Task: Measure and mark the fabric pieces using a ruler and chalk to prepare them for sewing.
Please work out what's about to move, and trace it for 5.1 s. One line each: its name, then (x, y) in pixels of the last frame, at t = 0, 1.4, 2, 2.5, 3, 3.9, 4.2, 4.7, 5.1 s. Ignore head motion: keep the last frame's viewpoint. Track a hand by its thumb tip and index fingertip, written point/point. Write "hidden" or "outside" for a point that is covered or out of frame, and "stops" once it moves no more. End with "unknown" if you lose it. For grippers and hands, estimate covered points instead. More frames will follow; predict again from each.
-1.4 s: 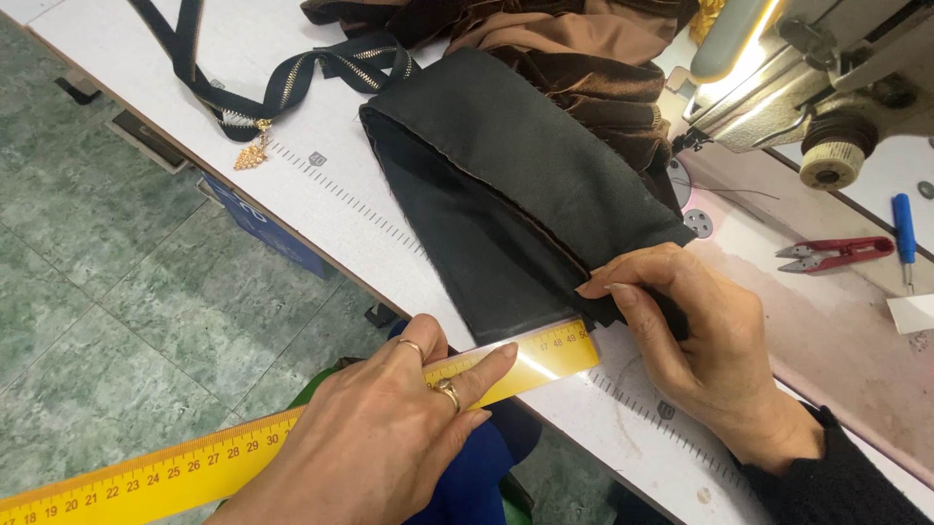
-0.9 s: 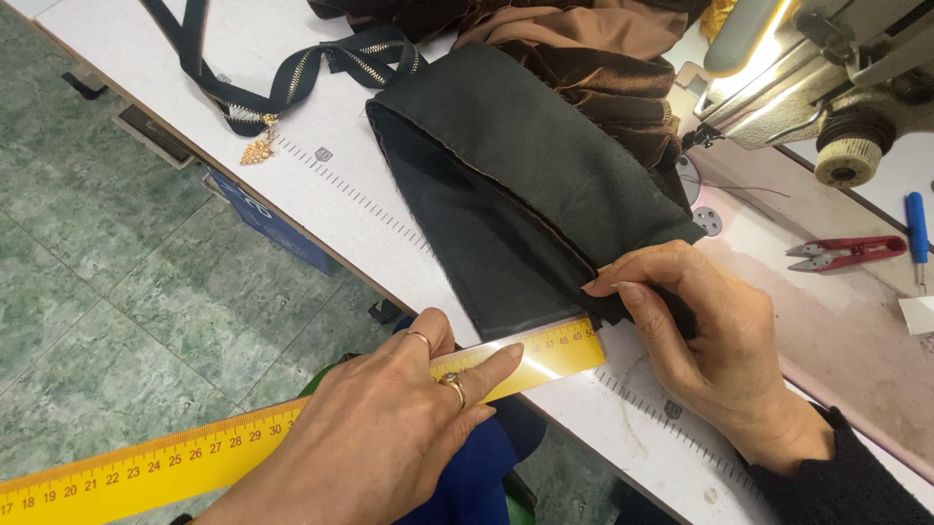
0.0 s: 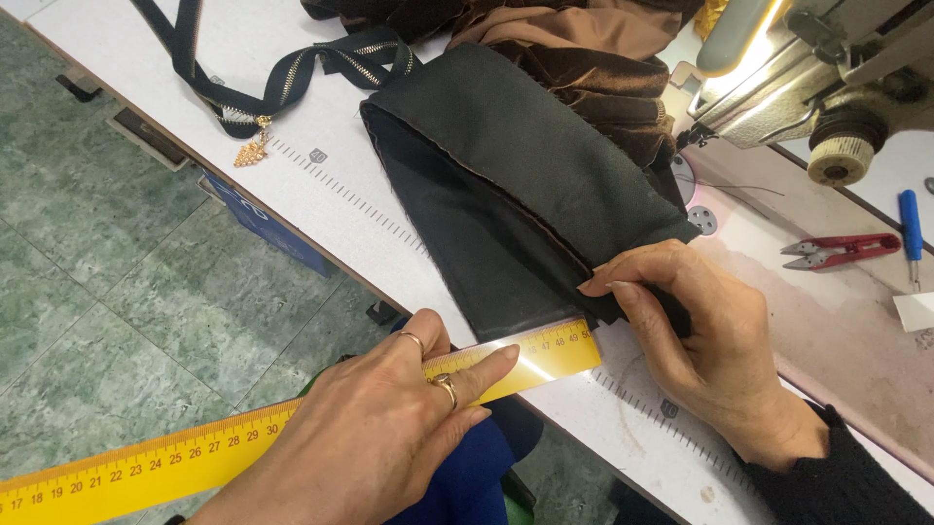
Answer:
small white tailor's chalk: (611, 286) (612, 285) (612, 285) (629, 276) (554, 318) hidden hidden hidden hidden
left hand: (482, 413)/(509, 351) (486, 411)/(511, 351) (485, 410)/(511, 349) (487, 410)/(516, 351) (487, 405)/(516, 347) (489, 396)/(521, 336) stops
right hand: (624, 278)/(603, 285) (625, 278)/(606, 284) (625, 280)/(605, 287) (640, 269)/(622, 270) (567, 318)/(552, 310) (502, 333)/(511, 343) (524, 327)/(556, 343) (582, 315)/(604, 331) (615, 310)/(616, 330)

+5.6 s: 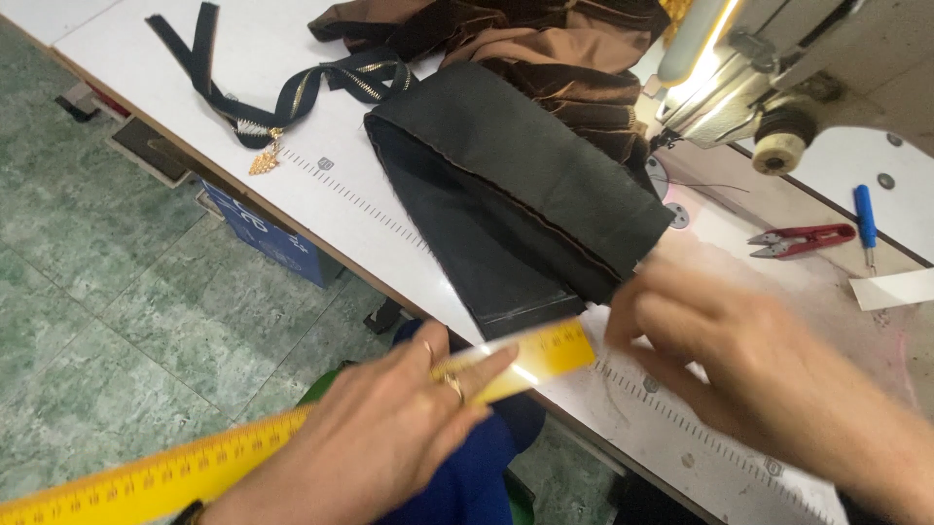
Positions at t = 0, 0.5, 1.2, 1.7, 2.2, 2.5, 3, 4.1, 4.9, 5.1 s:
long yellow ruler: (255, 445) (276, 450) (253, 181) outside outside outside outside stops
small white tailor's chalk: hidden (584, 482) (808, 328) (856, 349) (867, 363) (872, 354) (853, 333) stops
black fabric band with brown velvet: (504, 193) (504, 193) (504, 193) (504, 193) (504, 193) (504, 193) (643, 237) (631, 197) (641, 175) (620, 171)
left hand: (484, 412)/(515, 346) (532, 499)/(551, 436) (204, 262)/(192, 161) (351, 19)/outside (504, 15)/outside (512, 14)/outside (557, 302)/(628, 303) (624, 155)/(593, 181) (542, 167)/(584, 168) (512, 173)/(552, 186)
right hand: (619, 358)/(610, 358) (592, 480)/(586, 474) (821, 330)/(817, 333) (870, 346)/(865, 345) (884, 357)/(879, 360) (900, 345)/(889, 349) (786, 347)/(760, 337) (686, 289)/(714, 243) (742, 264)/(762, 223) (763, 249)/(747, 210)

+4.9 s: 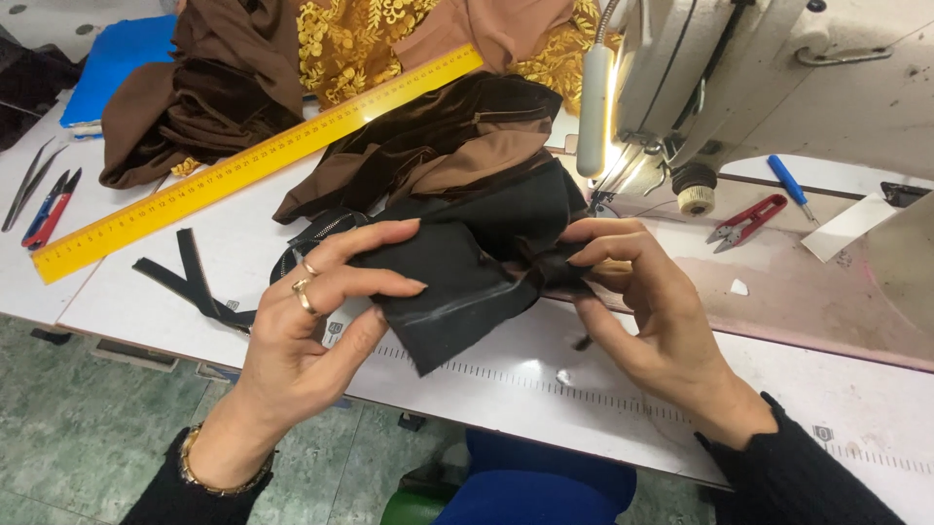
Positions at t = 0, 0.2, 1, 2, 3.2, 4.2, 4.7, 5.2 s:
black fabric band with brown velvet: (474, 262) (452, 265) (440, 280) (439, 290) (425, 290) (478, 324) (582, 309) (586, 314)
left hand: (381, 302)/(414, 289) (370, 308)/(400, 309) (359, 315)/(386, 315) (386, 334)/(415, 345) (391, 340)/(405, 354) (567, 464)/(563, 446) (501, 336)/(491, 308) (477, 281)/(489, 272)
right hand: (585, 295)/(578, 263) (592, 280)/(567, 255) (555, 308)/(565, 299) (574, 295)/(573, 304) (584, 303)/(574, 314) (677, 341)/(634, 342) (726, 302)/(706, 303) (663, 288)/(658, 271)

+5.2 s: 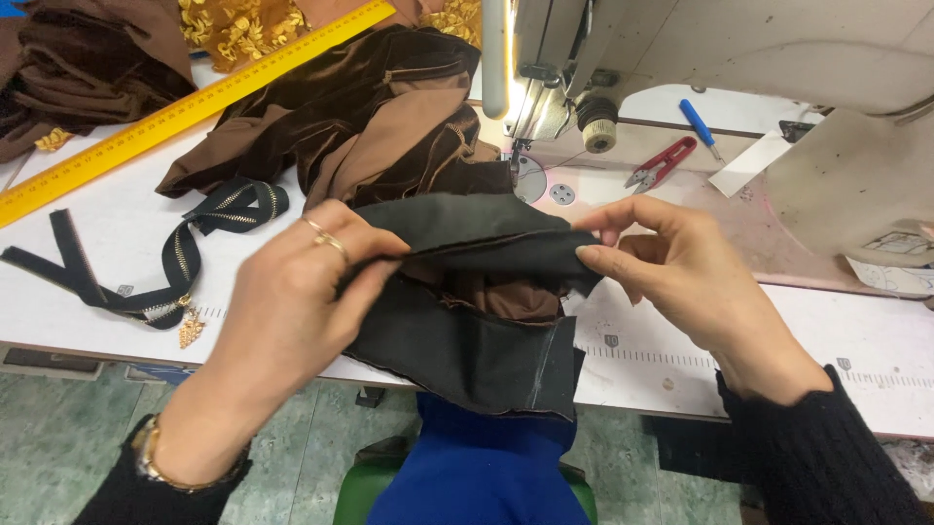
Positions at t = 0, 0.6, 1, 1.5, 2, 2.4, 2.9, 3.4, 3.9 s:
black fabric band with brown velvet: (467, 292) (441, 297) (428, 304) (451, 293) (464, 288) (468, 289) (453, 276) (446, 245) (449, 254)
left hand: (388, 261)/(400, 250) (323, 251)/(336, 247) (305, 255)/(330, 249) (414, 282)/(421, 272) (427, 288)/(444, 259) (436, 306)/(453, 290) (419, 253)/(427, 238) (421, 295)/(423, 286) (416, 306)/(417, 295)
right hand: (581, 251)/(577, 234) (533, 296)/(533, 283) (526, 340)/(534, 338) (543, 345)/(538, 335) (603, 320)/(591, 317) (569, 363)/(555, 353) (441, 456)/(406, 397) (527, 267)/(531, 267) (550, 260)/(528, 261)

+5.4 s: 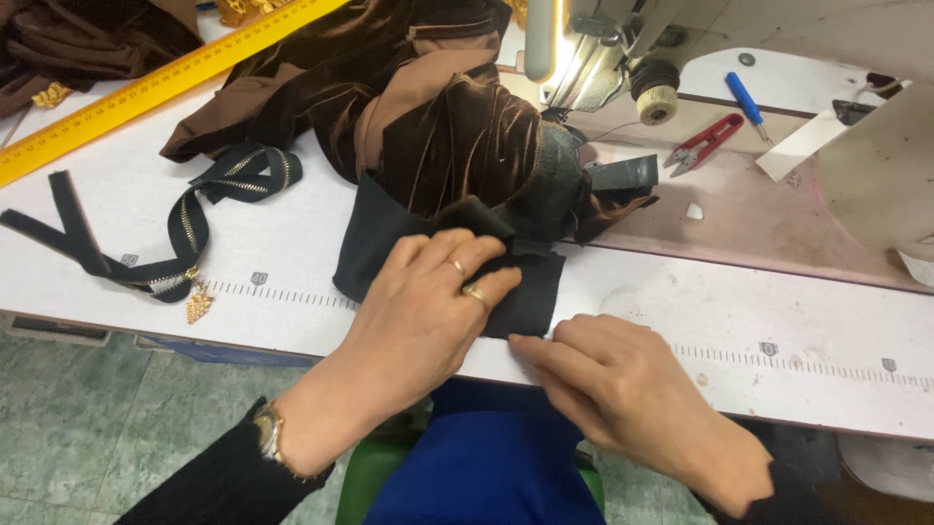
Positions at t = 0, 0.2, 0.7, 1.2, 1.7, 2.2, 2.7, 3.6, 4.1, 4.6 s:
black fabric band with brown velvet: (460, 255) (476, 258) (495, 255) (494, 257) (492, 256) (485, 246) (466, 249) (458, 255) (438, 259) (438, 259)
left hand: (484, 293)/(511, 269) (490, 272)/(495, 236) (492, 296)/(477, 276) (496, 283)/(478, 264) (496, 273)/(494, 253) (506, 310)/(512, 275) (476, 332)/(501, 268) (475, 410)/(515, 311) (455, 422)/(509, 354) (267, 47)/(269, 24)
right hand: (537, 363)/(519, 346) (534, 378)/(514, 359) (528, 384)/(515, 365) (527, 381)/(512, 363) (534, 377)/(513, 357) (538, 348)/(514, 312) (507, 352)/(513, 279) (551, 325)/(511, 292) (544, 342)/(502, 309) (556, 334)/(504, 307)

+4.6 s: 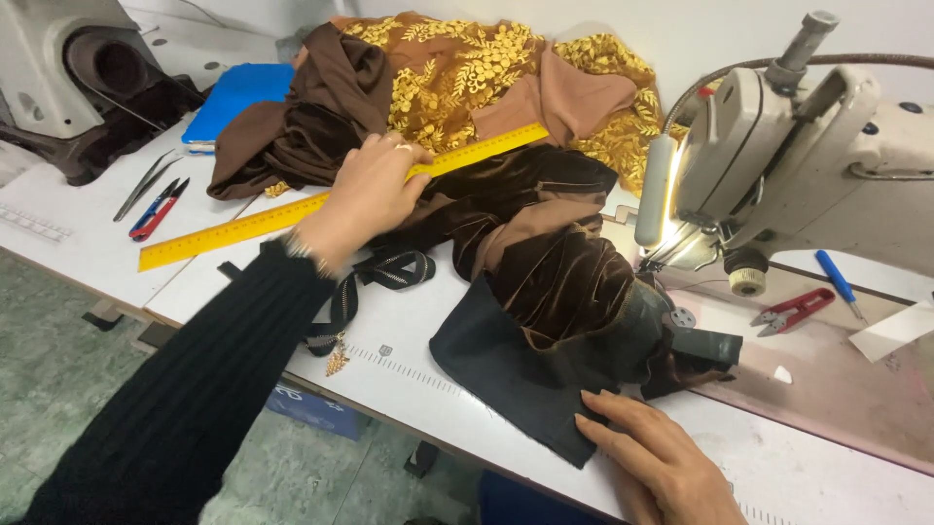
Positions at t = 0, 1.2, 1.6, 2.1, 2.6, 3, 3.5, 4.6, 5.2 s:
long yellow ruler: (347, 194) (305, 382) (297, 458) (351, 439) (358, 455) (379, 410) (370, 467) (397, 471) (389, 472)
black fabric band with brown velvet: (540, 372) (540, 372) (540, 372) (540, 372) (475, 352) (477, 347) (477, 347) (482, 343) (470, 343)
left hand: (426, 177)/(430, 162) (137, 322)/(157, 278) outside/(487, 430) (361, 439)/(390, 381) (385, 445)/(404, 388) (447, 398)/(445, 319) (430, 461)/(430, 390) (442, 469)/(452, 409) (444, 456)/(452, 397)
right hand: (620, 456)/(574, 416) (479, 508)/(474, 420) (487, 524)/(494, 463) (547, 395)/(526, 373) (532, 350)/(506, 344) (559, 388)/(529, 375) (558, 429)/(519, 408) (586, 366)/(550, 355) (574, 368)/(537, 358)

